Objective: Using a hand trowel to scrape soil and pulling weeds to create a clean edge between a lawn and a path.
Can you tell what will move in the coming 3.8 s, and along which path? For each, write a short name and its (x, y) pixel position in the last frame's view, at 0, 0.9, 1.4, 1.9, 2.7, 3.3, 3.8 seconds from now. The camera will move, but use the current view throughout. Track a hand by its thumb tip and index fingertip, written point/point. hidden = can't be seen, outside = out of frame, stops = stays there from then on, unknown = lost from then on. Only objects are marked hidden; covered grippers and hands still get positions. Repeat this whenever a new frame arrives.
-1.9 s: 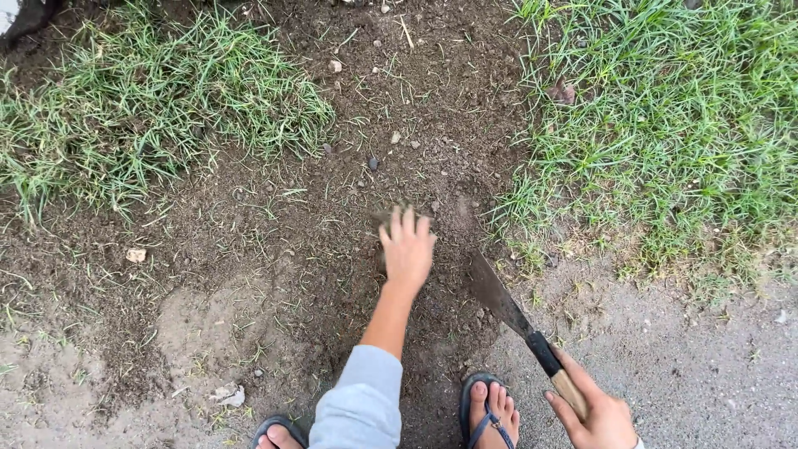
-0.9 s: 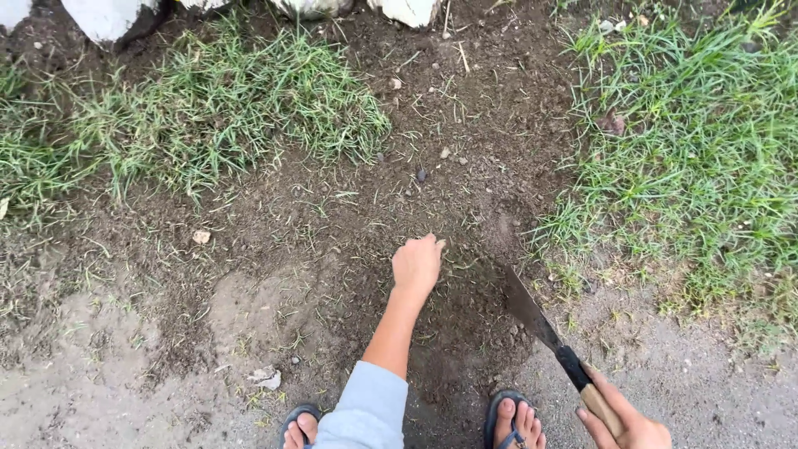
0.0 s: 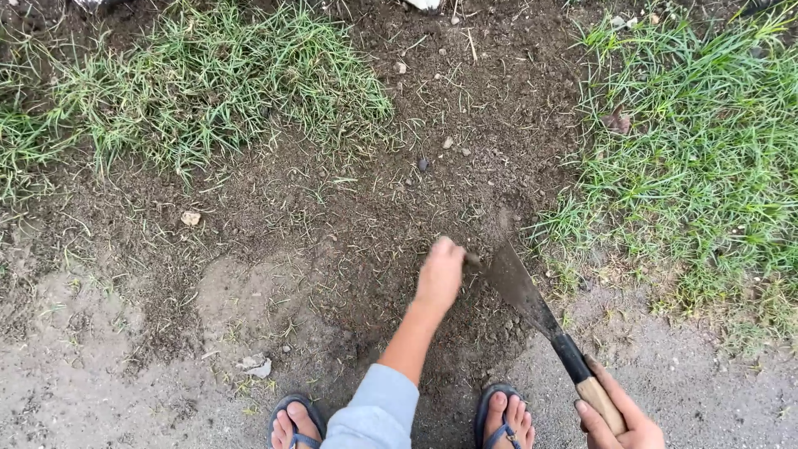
left hand: (455, 250)/(459, 259) (407, 199)/(403, 199) (412, 247)/(419, 241) (408, 261)/(412, 263) (472, 297)/(460, 274) (461, 214)/(446, 198) (484, 231)/(477, 236)
right hand: (577, 402)/(591, 364) (585, 417)/(599, 375) (569, 406)/(582, 366) (568, 406)/(580, 366) (580, 409)/(592, 370) (573, 403)/(583, 362) (582, 417)/(594, 380)

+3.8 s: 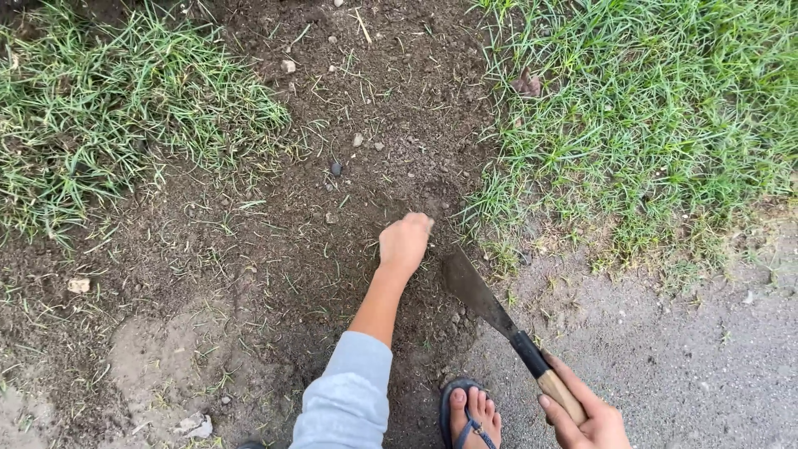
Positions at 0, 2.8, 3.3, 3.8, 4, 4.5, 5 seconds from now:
hand trowel with wooden handle: (514, 334) hidden (547, 371) (542, 356) (558, 377) (554, 370) (533, 345)
small clump of weeds with soil: hidden (501, 254) (489, 259) (509, 256) (495, 245) (479, 225) (484, 236)
left hand: (423, 223)/(418, 229) (486, 278)/(494, 272) (474, 253)/(478, 255) (488, 273)/(513, 257) (484, 257)/(503, 236) (476, 233)/(480, 236) (477, 243)/(476, 243)

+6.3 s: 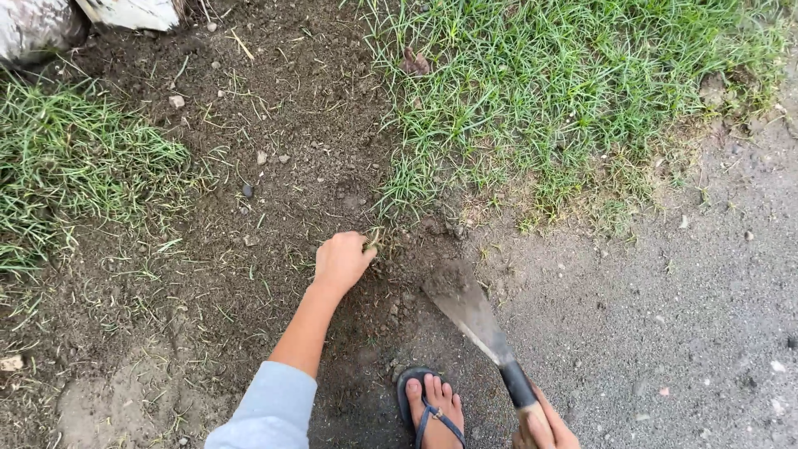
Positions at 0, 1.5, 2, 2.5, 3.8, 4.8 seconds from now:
hand trowel with wooden handle: hidden (525, 378) (449, 335) (447, 313) stops
small clump of weeds with soil: (372, 241) (387, 276) (359, 252) (383, 217) (334, 213) hidden
left hand: (374, 246)/(366, 252) (377, 268)/(387, 259) (360, 257)/(354, 262) (372, 234)/(386, 208) (337, 209)/(331, 212) (359, 277)/(340, 266)

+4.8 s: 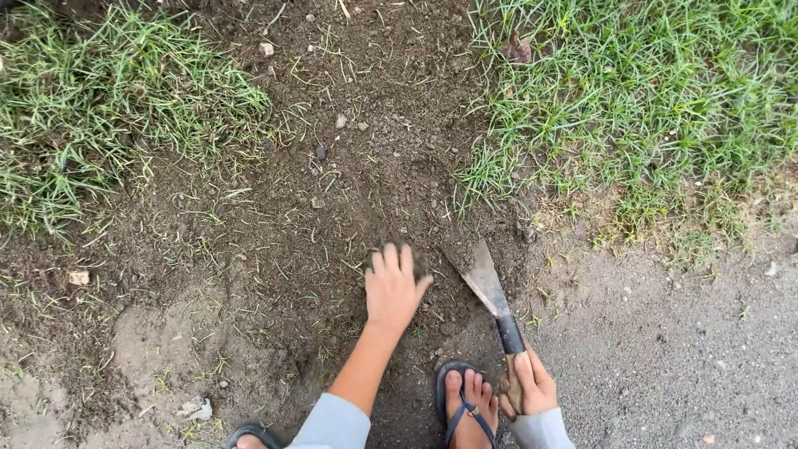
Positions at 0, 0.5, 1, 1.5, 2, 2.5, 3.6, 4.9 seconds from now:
hand trowel with wooden handle: (501, 314) (507, 310) (518, 293) (532, 303) (544, 283) (559, 314) (537, 283) hidden
left hand: (420, 262)/(403, 247) (335, 225)/(349, 223) (212, 174)/(220, 138) (460, 236)/(480, 228) (456, 236)/(456, 237) (452, 204)/(441, 214) (471, 210)/(484, 200) (466, 225)/(476, 225)
right hand: (517, 356)/(517, 336) (527, 355)/(530, 336) (548, 335)/(547, 320) (566, 346)/(562, 324) (594, 314)/(580, 297) (602, 362)/(592, 333) (562, 316)/(560, 303) unknown

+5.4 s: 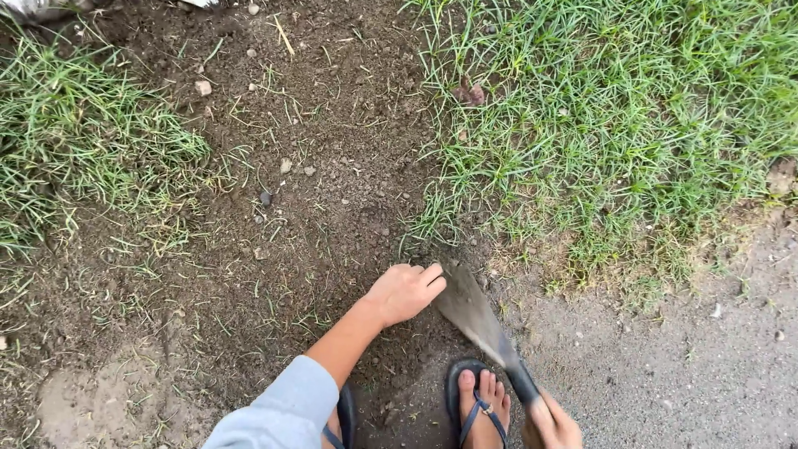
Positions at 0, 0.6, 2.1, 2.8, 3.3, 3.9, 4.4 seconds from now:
hand trowel with wooden handle: (503, 352) (486, 322) (489, 311) (489, 295) (536, 346) (526, 323) (527, 327)
tuft of green grass: (431, 227) (429, 218) (431, 215) (434, 210) (431, 237) (432, 227) (456, 279)
left hand: (420, 281)/(430, 284) (415, 247)/(418, 242) (421, 233)/(419, 230) (411, 226)/(411, 233) (390, 265)/(410, 261) (408, 248)/(407, 249) (436, 284)/(434, 287)
right hand: (476, 366)/(490, 361) (509, 360)/(503, 340) (511, 355)/(515, 336) (514, 338)/(518, 317) (579, 412)/(584, 376) (562, 379)/(567, 345) (565, 378)/(565, 346)

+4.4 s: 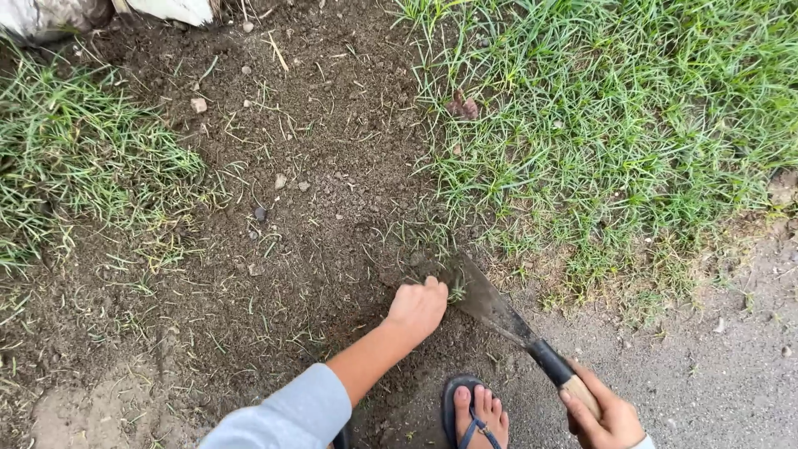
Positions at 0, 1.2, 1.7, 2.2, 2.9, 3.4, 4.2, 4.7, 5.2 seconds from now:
hand trowel with wooden handle: (526, 340) (477, 324) (503, 344) (477, 317) (492, 332) (494, 348) (499, 340) (488, 317) (468, 283)
tuft of green grass: (454, 292) (421, 221) (437, 292) (438, 249) (438, 241) (446, 287) (411, 226) (431, 261) (433, 237)
left hand: (433, 296)/(432, 299) (398, 245)/(432, 221) (420, 290)/(420, 291) (417, 249)/(428, 230) (417, 239)/(418, 233) (423, 281)/(423, 288) (384, 220)/(402, 182) (409, 266)/(408, 276) (414, 241)/(418, 240)
right hand: (564, 394)/(565, 360) (502, 365)/(502, 342) (538, 387)/(532, 361) (500, 355)/(501, 334) (522, 372)/(519, 349) (525, 390)/(521, 371) (533, 384)/(527, 363) (515, 353)/(511, 334) (492, 318)/(493, 299)

